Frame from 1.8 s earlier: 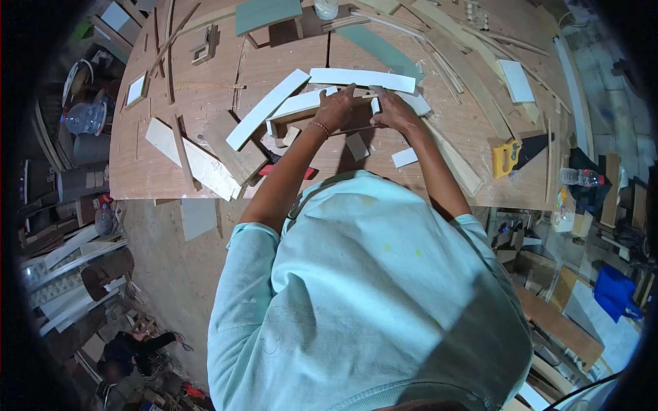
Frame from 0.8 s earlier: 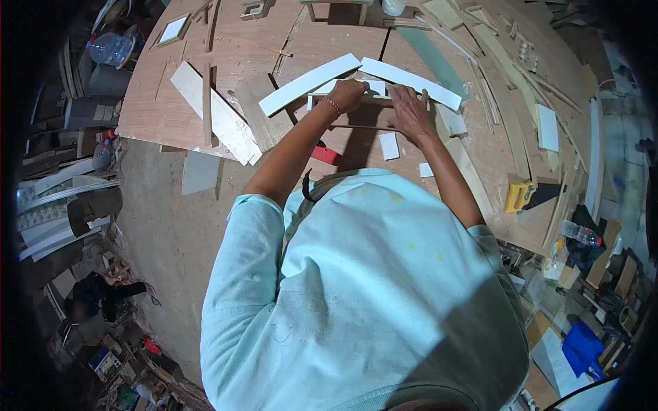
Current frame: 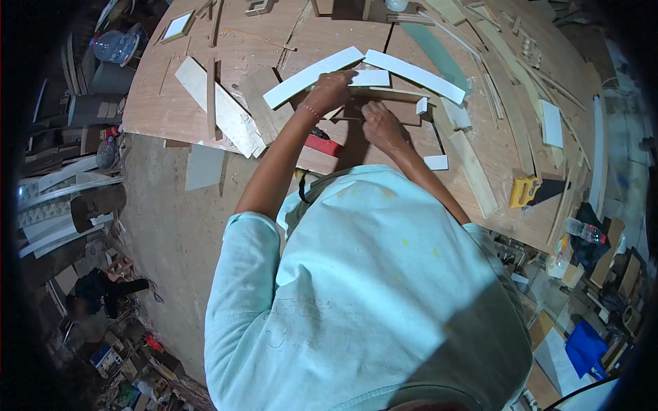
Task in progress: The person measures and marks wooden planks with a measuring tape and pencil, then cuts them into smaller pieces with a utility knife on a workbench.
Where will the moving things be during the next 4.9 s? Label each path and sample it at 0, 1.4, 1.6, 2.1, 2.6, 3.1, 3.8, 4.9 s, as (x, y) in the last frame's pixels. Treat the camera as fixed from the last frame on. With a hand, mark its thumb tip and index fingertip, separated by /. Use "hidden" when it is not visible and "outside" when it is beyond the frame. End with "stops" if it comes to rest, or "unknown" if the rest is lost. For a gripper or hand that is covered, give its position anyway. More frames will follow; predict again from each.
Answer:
small white rectangular piece: (393, 139) (393, 139) (390, 136) (394, 137) (380, 113) (363, 108) (333, 109) (366, 109)
small tan wooden block: hidden (349, 138) (355, 141) (358, 140) (363, 124) hidden hidden hidden
left hand: (346, 87)/(353, 76) (334, 139)/(336, 141) (338, 140)/(338, 145) (348, 140)/(345, 142) (364, 130)/(365, 119) (356, 124)/(361, 110) (316, 114)/(310, 111) (360, 119)/(361, 108)
right hand: (369, 118)/(366, 114) (349, 144)/(362, 133) (375, 149)/(393, 141) (390, 147)/(408, 141) (376, 128)/(390, 116) (361, 121)/(370, 109) (334, 122)/(340, 108) (364, 120)/(372, 106)

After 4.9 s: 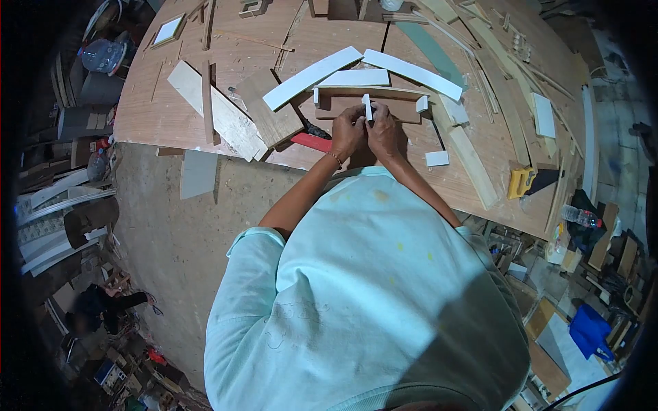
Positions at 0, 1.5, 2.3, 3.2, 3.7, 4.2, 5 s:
small white rectangular piece: (368, 108) (369, 103) (373, 103) (392, 134) (386, 149) (399, 154) (412, 159)
left hand: (363, 118)/(364, 107) (363, 116)/(364, 107) (364, 117)/(366, 110) (382, 132)/(385, 124) (386, 150)/(395, 142) (391, 144)/(398, 147) (408, 161)/(403, 150)
right hand: (367, 119)/(374, 105) (366, 117)/(375, 102) (371, 116)/(381, 103) (399, 140)/(405, 132) (384, 166)/(398, 158) (404, 158)/(411, 148) (446, 166)/(449, 153)

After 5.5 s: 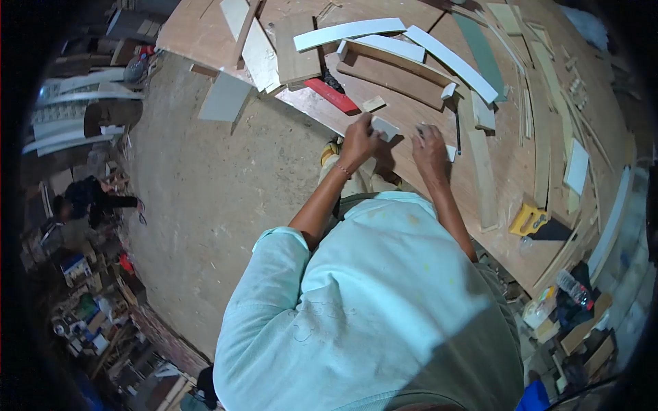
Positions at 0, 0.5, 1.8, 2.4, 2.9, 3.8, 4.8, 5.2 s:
small white rectangular piece: (385, 128) (314, 111) (294, 60) (295, 62) (296, 61) hidden (267, 70) (273, 69)
red utility knife: (331, 96) (323, 90) (317, 77) (316, 78) (317, 78) (320, 78) (308, 43) (297, 52)
left hand: (380, 132)/(371, 121) (310, 114)/(308, 107) (289, 62)/(287, 59) (289, 65)/(288, 61) (289, 63)/(288, 60) (287, 64)/(285, 63) (261, 72)/(262, 64) (267, 69)/(270, 58)
right hand: (415, 136)/(420, 126) (335, 107)/(337, 89) (321, 92)/(329, 89) (321, 94)/(327, 91) (322, 94)/(327, 92) (319, 94)/(324, 91) (300, 57)/(309, 51) (286, 66)/(300, 61)

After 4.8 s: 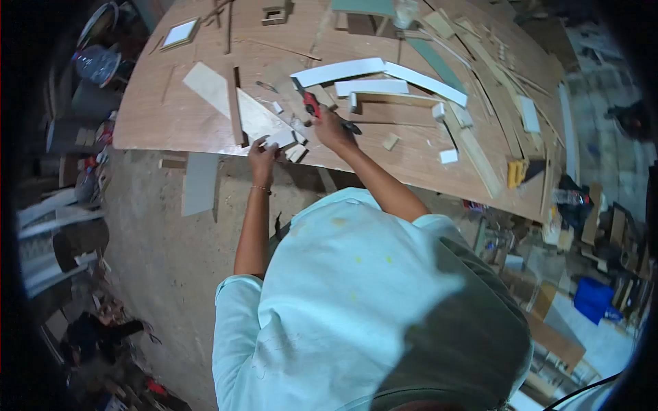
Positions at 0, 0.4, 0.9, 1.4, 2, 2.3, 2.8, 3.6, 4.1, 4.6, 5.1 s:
small white rectangular piece: (280, 139) (288, 137) (319, 130) (377, 120) (393, 115) (396, 112) (396, 113) (399, 111) (398, 111) (401, 108) (403, 110)
red utility knife: (311, 103) (309, 113) (329, 123) (389, 121) (405, 116) (409, 115) (409, 116) (409, 115) (408, 115) (413, 111) (420, 109)
left hand: (277, 142)/(270, 135) (282, 138)/(279, 126) (319, 132)/(314, 128) (377, 129)/(371, 120) (392, 126)/(389, 120) (394, 123)/(393, 119) (392, 124)/(393, 121) (396, 125)/(397, 121) (393, 126)/(397, 122) (398, 124)/(399, 120) (398, 119)/(401, 120)
right hand: (315, 118)/(319, 110) (310, 129)/(318, 122) (325, 140)/(336, 134) (383, 130)/(390, 130) (394, 126)/(401, 131) (397, 122)/(403, 129) (396, 123)/(401, 128) (398, 122)/(406, 126) (398, 122)/(406, 125) (403, 116)/(411, 121) (408, 113)/(415, 121)

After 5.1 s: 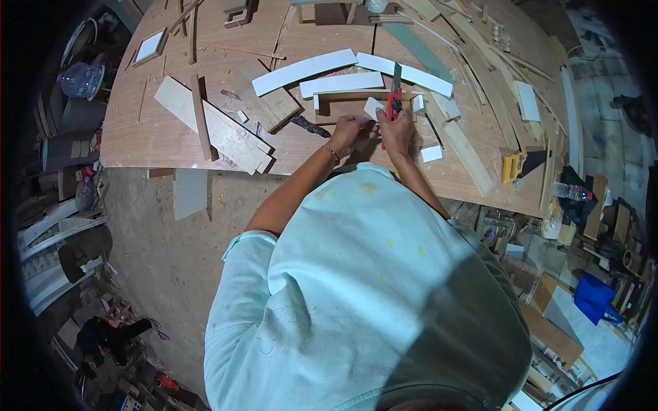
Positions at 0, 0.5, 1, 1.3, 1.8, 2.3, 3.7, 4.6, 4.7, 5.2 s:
small white rectangular piece: (374, 108) (293, 135) (248, 139) (245, 140) (241, 145) (247, 140) stops
red utility knife: (394, 105) (326, 124) (278, 136) (271, 143) (268, 144) (266, 142) (262, 142) (259, 139) stops
left hand: (368, 119)/(373, 119) (289, 138)/(285, 129) (246, 146)/(238, 139) (248, 151)/(237, 139) (232, 156)/(228, 148) (248, 150)/(246, 135) stops
right hand: (379, 111)/(389, 119) (322, 135)/(326, 135) (280, 147)/(287, 143) (276, 152)/(284, 149) (270, 153)/(284, 149) (268, 151)/(280, 147) (265, 152)/(278, 147) (262, 150)/(274, 144) (261, 149)/(273, 143) (256, 146)/(268, 140)

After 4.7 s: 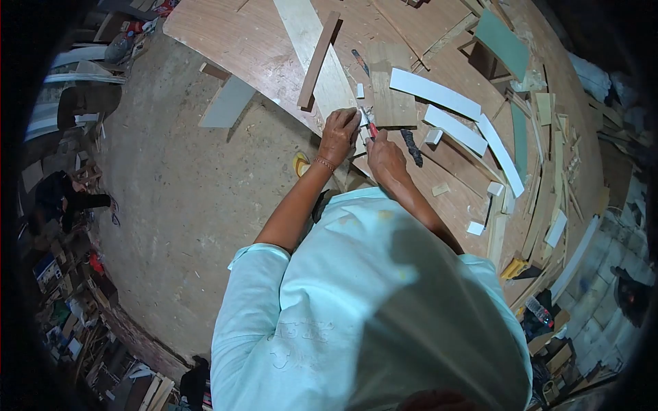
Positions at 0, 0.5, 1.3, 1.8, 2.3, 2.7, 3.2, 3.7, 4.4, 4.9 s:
small white rectangular piece: (361, 117) (361, 120) (366, 126) (365, 125) (361, 120) (365, 125) (370, 129) (366, 138) stops
red utility knife: (372, 128) (370, 124) (374, 133) (373, 132) (368, 122) (371, 123) (401, 165) (395, 185) (404, 188) (408, 144)
left hand: (356, 129)/(360, 113) (356, 130)/(362, 114) (354, 129)/(363, 114) (356, 128)/(361, 115) (354, 128)/(360, 113) (355, 128)/(360, 116) (357, 129)/(362, 116) (384, 145)/(388, 129) (392, 184)/(397, 177) (396, 140)/(409, 124)
right hand: (368, 141)/(381, 142) (364, 134)/(376, 134) (370, 143)/(380, 144) (367, 143)/(379, 144) (363, 134)/(375, 135) (367, 134)/(377, 135) (400, 176)/(413, 167) (405, 157)/(414, 154) (413, 148)/(413, 149) (406, 146)/(409, 140)

